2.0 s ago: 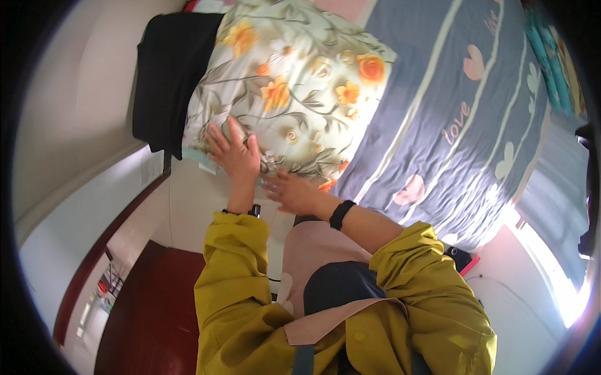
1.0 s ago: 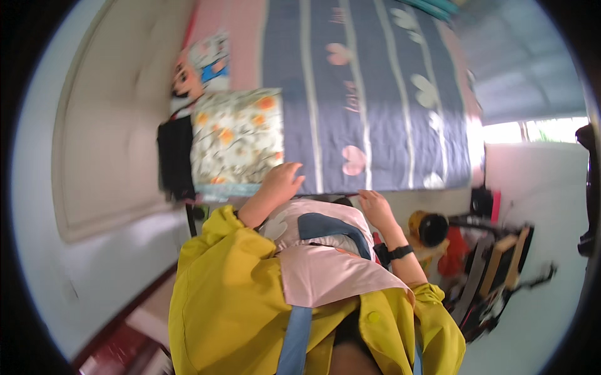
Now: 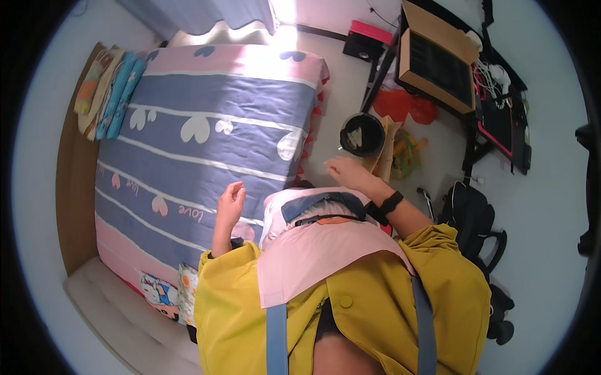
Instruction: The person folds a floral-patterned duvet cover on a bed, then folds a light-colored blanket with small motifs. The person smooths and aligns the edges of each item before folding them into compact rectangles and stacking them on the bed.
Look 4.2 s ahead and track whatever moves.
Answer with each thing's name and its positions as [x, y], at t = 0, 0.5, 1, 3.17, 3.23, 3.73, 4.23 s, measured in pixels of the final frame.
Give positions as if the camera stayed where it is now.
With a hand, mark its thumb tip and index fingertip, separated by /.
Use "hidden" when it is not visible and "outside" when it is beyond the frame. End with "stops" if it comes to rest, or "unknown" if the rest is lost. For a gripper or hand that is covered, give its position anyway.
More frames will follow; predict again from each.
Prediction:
left hand: [244, 191]/[242, 185] [292, 94]/[290, 91] [294, 45]/[291, 45] [197, 2]/[195, 4] [197, 3]/[195, 6] [168, 22]/[168, 25] [161, 43]/[162, 47]
right hand: [331, 172]/[328, 168] [366, 124]/[363, 124] [361, 63]/[359, 64] outside outside [183, 2]/[182, 6] [140, 34]/[140, 38]

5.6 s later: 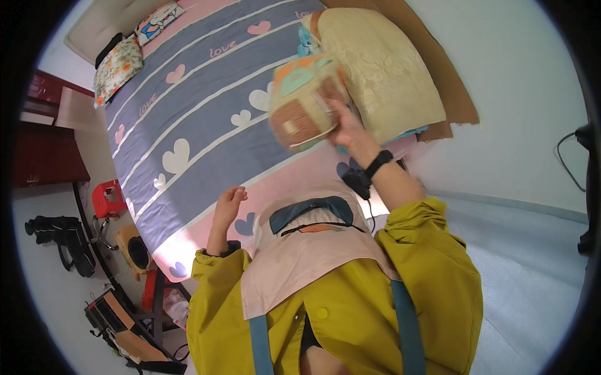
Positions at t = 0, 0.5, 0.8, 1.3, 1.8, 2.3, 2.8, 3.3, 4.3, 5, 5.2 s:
small pillow with colorful house pattern: [306, 98] [280, 148] [280, 148] [280, 148] [280, 148] hidden hidden hidden hidden hidden hidden
beige pillow: [380, 71] [380, 71] [375, 67] [337, 93] [260, 97] stops
light gray blanket with cherry motifs: [332, 83] [332, 83] [332, 83] [332, 83] [332, 83] [380, 69] [316, 124] [233, 148] [216, 146] [258, 153] [258, 155]
left hand: [241, 190]/[244, 189] [258, 183]/[261, 184] [279, 179]/[280, 182] [279, 185]/[279, 186] [279, 185]/[280, 186] [285, 176]/[284, 178] [283, 160]/[258, 145] [215, 194]/[217, 179] [214, 210]/[218, 193] [222, 173]/[227, 163] [224, 171]/[233, 164]
right hand: [328, 101]/[317, 98] [387, 118]/[389, 118] [392, 102]/[386, 102] [323, 147]/[313, 150] [380, 117]/[380, 122] [404, 68]/[393, 67] [368, 127]/[341, 129] [331, 135]/[324, 140] [342, 50]/[336, 51] [301, 178]/[276, 158] [293, 172]/[274, 162]

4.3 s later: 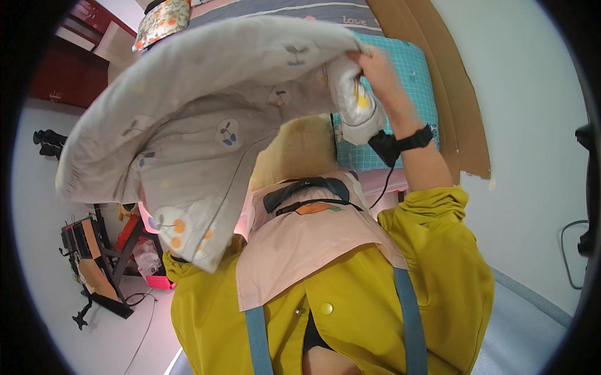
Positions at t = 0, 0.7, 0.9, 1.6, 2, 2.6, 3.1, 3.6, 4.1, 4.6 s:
light gray blanket with cherry motifs: [211, 117] [252, 137] [250, 139] [256, 124] [236, 140] [233, 139] [228, 139] [230, 140] [253, 122] [261, 128]
left hand: [185, 173]/[196, 160] [210, 144]/[219, 136] [211, 143]/[223, 139] [186, 209]/[178, 213] [261, 161]/[247, 142] [176, 133]/[182, 125] [174, 130]/[186, 122] [194, 135]/[205, 135] [163, 178]/[157, 180] [163, 171]/[165, 164]
right hand: [352, 57]/[348, 58] [272, 171]/[259, 145] [270, 164]/[257, 149] [344, 32]/[335, 28] [227, 104]/[219, 100] [290, 163]/[290, 132] [239, 156]/[244, 132] [257, 124]/[254, 114] [374, 23]/[364, 18] [377, 56]/[369, 54]

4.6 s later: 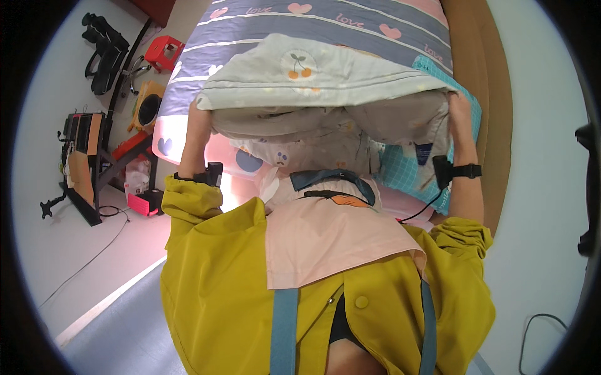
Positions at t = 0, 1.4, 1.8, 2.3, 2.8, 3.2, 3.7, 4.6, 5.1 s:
light gray blanket with cherry motifs: [324, 103] [241, 117] [234, 125] [231, 114] [232, 82] [225, 89] [225, 83] [228, 75] [240, 72]
left hand: [214, 97]/[217, 91] [156, 119]/[160, 113] [152, 145]/[164, 139] [147, 150]/[160, 144] [190, 140]/[204, 135] [208, 125]/[222, 127] [203, 114]/[211, 119] [218, 130]/[220, 131] [215, 119]/[221, 115]
right hand: [450, 94]/[444, 89] [313, 148]/[312, 150] [298, 130]/[309, 135] [313, 51]/[311, 49] [244, 48]/[245, 48] [220, 130]/[224, 114] [233, 110]/[236, 109] [202, 122]/[219, 116] [238, 93]/[234, 99]

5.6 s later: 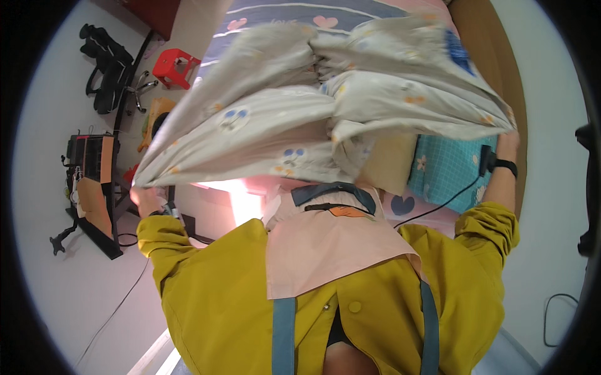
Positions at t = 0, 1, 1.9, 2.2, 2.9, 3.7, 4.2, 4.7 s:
light gray blanket with cherry motifs: [324, 103] [337, 125] [328, 149] [330, 131] [306, 109] [329, 117] [325, 129] [315, 132]
left hand: [135, 181]/[139, 172] [310, 161]/[298, 158] [186, 176]/[183, 178] [173, 113]/[176, 110] [235, 155]/[232, 155] [350, 130]/[345, 128] [314, 157]/[323, 140] [292, 145]/[295, 140]
right hand: [502, 130]/[502, 126] [369, 157]/[368, 149] [467, 173]/[465, 173] [465, 69]/[461, 62] [426, 116]/[422, 113] [392, 208]/[386, 185] [374, 165]/[369, 163] [356, 175]/[343, 167]

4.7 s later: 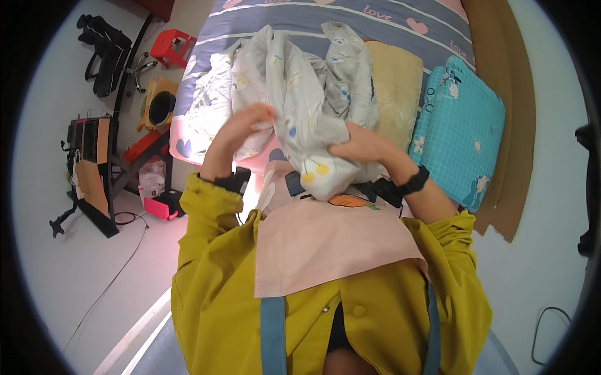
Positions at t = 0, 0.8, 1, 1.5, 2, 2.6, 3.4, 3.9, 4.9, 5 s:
light gray blanket with cherry motifs: [291, 103] [279, 104] [276, 108] [263, 116] [262, 118] [264, 122] [247, 141] [259, 131] [257, 138] [251, 137]
left hand: [269, 118]/[275, 112] [333, 189]/[342, 181] [301, 139]/[303, 143] [256, 117]/[262, 106] [278, 162]/[286, 157] [199, 136]/[202, 134] [145, 168]/[153, 156] [250, 159]/[250, 164] [163, 152]/[167, 134] [163, 150]/[168, 132]
right hand: [331, 150]/[319, 141] [316, 120]/[322, 113] [314, 164]/[319, 154] [346, 109]/[348, 107] [291, 145]/[293, 136] [292, 158]/[292, 142] [387, 87]/[375, 79] [286, 159]/[290, 159] [408, 131]/[407, 123] [391, 121]/[386, 112]

